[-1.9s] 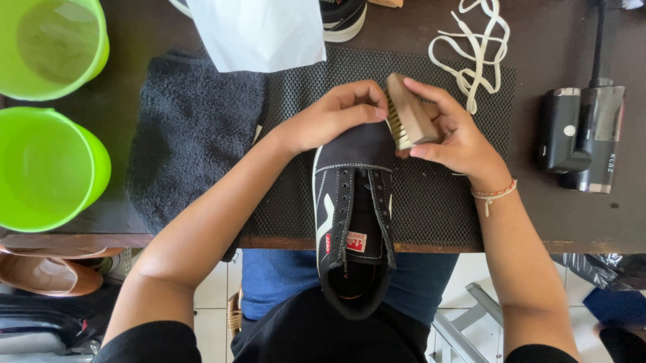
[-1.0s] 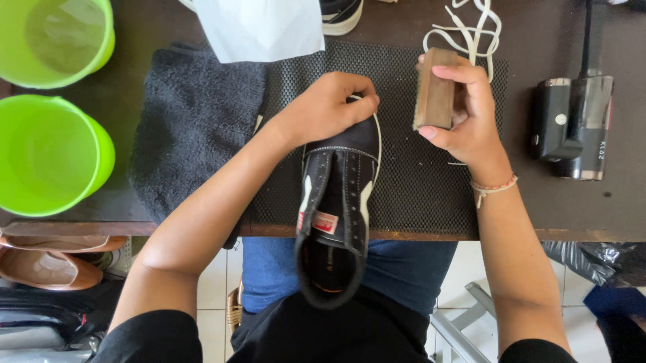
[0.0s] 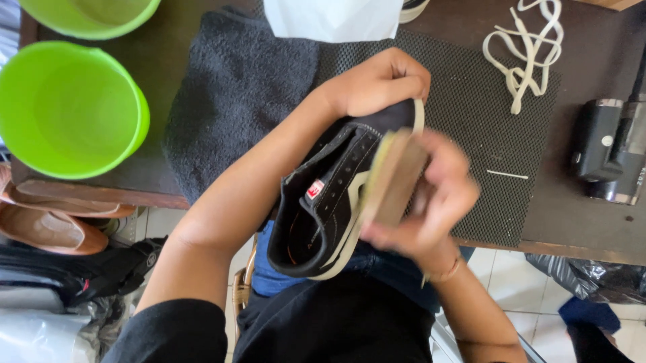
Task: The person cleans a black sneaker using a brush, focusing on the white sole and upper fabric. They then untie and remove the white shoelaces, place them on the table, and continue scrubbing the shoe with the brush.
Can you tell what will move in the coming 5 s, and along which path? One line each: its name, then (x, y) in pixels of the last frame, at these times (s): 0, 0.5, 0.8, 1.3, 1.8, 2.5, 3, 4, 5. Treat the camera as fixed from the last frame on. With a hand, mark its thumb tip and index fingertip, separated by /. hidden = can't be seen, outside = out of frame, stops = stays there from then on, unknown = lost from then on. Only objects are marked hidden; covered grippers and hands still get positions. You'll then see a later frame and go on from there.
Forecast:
black sneaker with white sole: (338, 189) (349, 187) (355, 186) (353, 183) (345, 183) stops
wooden shoe brush: (391, 182) (405, 139) (425, 119) (386, 211) (431, 151) (424, 153) (360, 181) (355, 208) (405, 131)
left hand: (425, 86)/(413, 107) (425, 84)/(399, 95) (425, 82)/(399, 93) (422, 82)/(402, 98) (421, 80)/(406, 101) (421, 82)/(409, 103) (421, 82)/(406, 102) (420, 78)/(395, 94) (429, 51)/(408, 94)
right hand: (370, 223)/(437, 150) (372, 191)/(438, 114) (382, 161)/(463, 90) (374, 255)/(439, 149) (387, 204)/(471, 127) (378, 208)/(461, 124) (345, 216)/(385, 119) (342, 247)/(376, 155) (378, 179)/(425, 95)

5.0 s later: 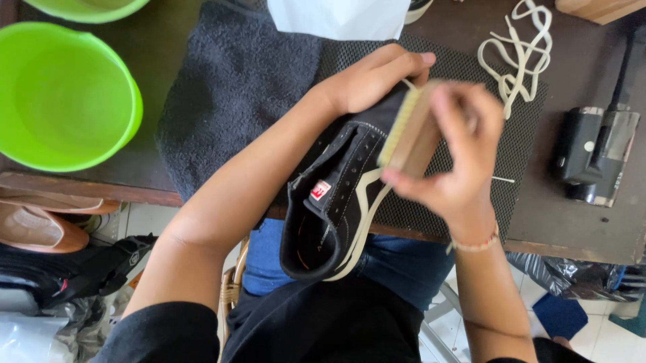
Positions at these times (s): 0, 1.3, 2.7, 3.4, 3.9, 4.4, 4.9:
black sneaker with white sole: (345, 182) (339, 182) (360, 150) (355, 151) (357, 156) (361, 138) (353, 166)
wooden shoe brush: (412, 131) (348, 242) (361, 227) (358, 210) (391, 154) (335, 216) (376, 117)
left hand: (434, 53)/(410, 95) (432, 54)/(408, 105) (412, 12)/(411, 65) (411, 15)/(408, 64) stops
right hand: (384, 178)/(434, 96) (332, 286)/(379, 214) (344, 273)/(377, 187) (344, 252)/(365, 163) (362, 205)/(408, 122) (319, 245)/(339, 155) (332, 179)/(372, 83)

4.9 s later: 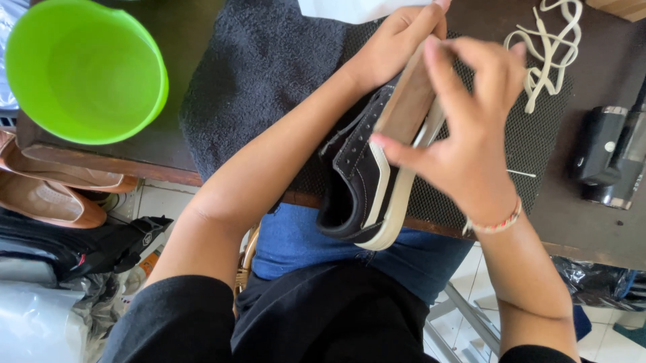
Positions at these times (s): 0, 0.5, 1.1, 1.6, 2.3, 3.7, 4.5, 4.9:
black sneaker with white sole: (373, 153) (364, 147) (367, 147) (385, 148) (384, 144) (386, 144) stops
wooden shoe brush: (408, 98) (383, 131) (391, 144) (440, 115) (401, 206) (410, 183) (467, 180) (448, 158)
left hand: (444, 3)/(435, 53) outside/(435, 51) (455, 0)/(438, 55) (455, 1)/(443, 57) (446, 3)/(440, 54) (445, 8)/(438, 51) (442, 12)/(438, 56) (437, 18)/(439, 51)
right hand: (359, 160)/(406, 63) (356, 165)/(389, 75) (373, 180)/(392, 84) (397, 177)/(458, 86) (387, 241)/(430, 170) (392, 224)/(431, 147) (439, 229)/(485, 143) (421, 193)/(484, 120)

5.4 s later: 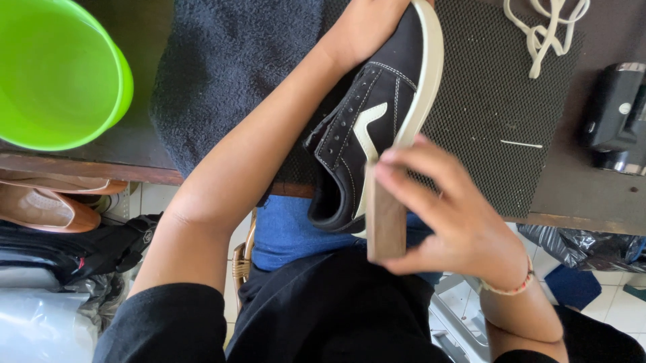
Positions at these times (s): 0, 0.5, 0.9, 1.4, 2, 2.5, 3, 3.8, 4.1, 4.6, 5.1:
black sneaker with white sole: (385, 125) (393, 126) (400, 127) (411, 128) (438, 136) (423, 144) (421, 144) (419, 145) (427, 140) (436, 149) (436, 151)
wooden shoe brush: (386, 212) (430, 199) (517, 192) (517, 188) (552, 183) (479, 30) (472, 64) (464, 126) (428, 201) (440, 160) (417, 170)
right hand: (379, 252)/(393, 155) (414, 256)/(448, 170) (517, 227)/(542, 166) (514, 211)/(537, 163) (532, 219)/(579, 149) (445, 87)/outside (448, 107)/outside (437, 186)/(469, 74) (407, 243)/(438, 150) (420, 208)/(474, 102) (401, 218)/(431, 134)

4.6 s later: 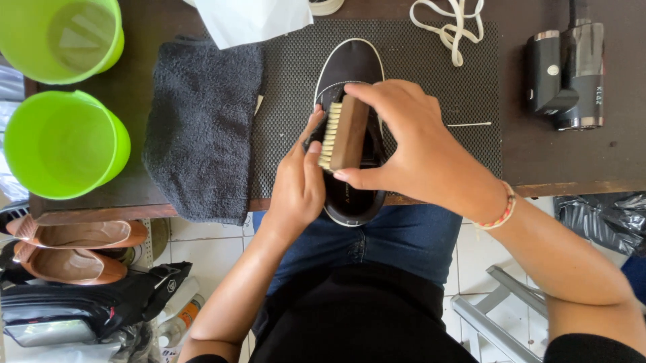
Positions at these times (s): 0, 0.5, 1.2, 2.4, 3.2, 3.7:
wooden shoe brush: (343, 134) (345, 153) (342, 165) (348, 135) (430, 93) (425, 91)
left hand: (314, 147)/(320, 114) (319, 148)/(323, 115) (321, 147)/(326, 115) (313, 153)/(325, 117) (335, 177)/(330, 131) (395, 195)/(378, 144)
right hand: (342, 179)/(352, 83) (343, 197)/(348, 121) (344, 205)/(341, 132) (346, 172)/(378, 122) (442, 129)/(476, 61) (436, 117)/(429, 37)

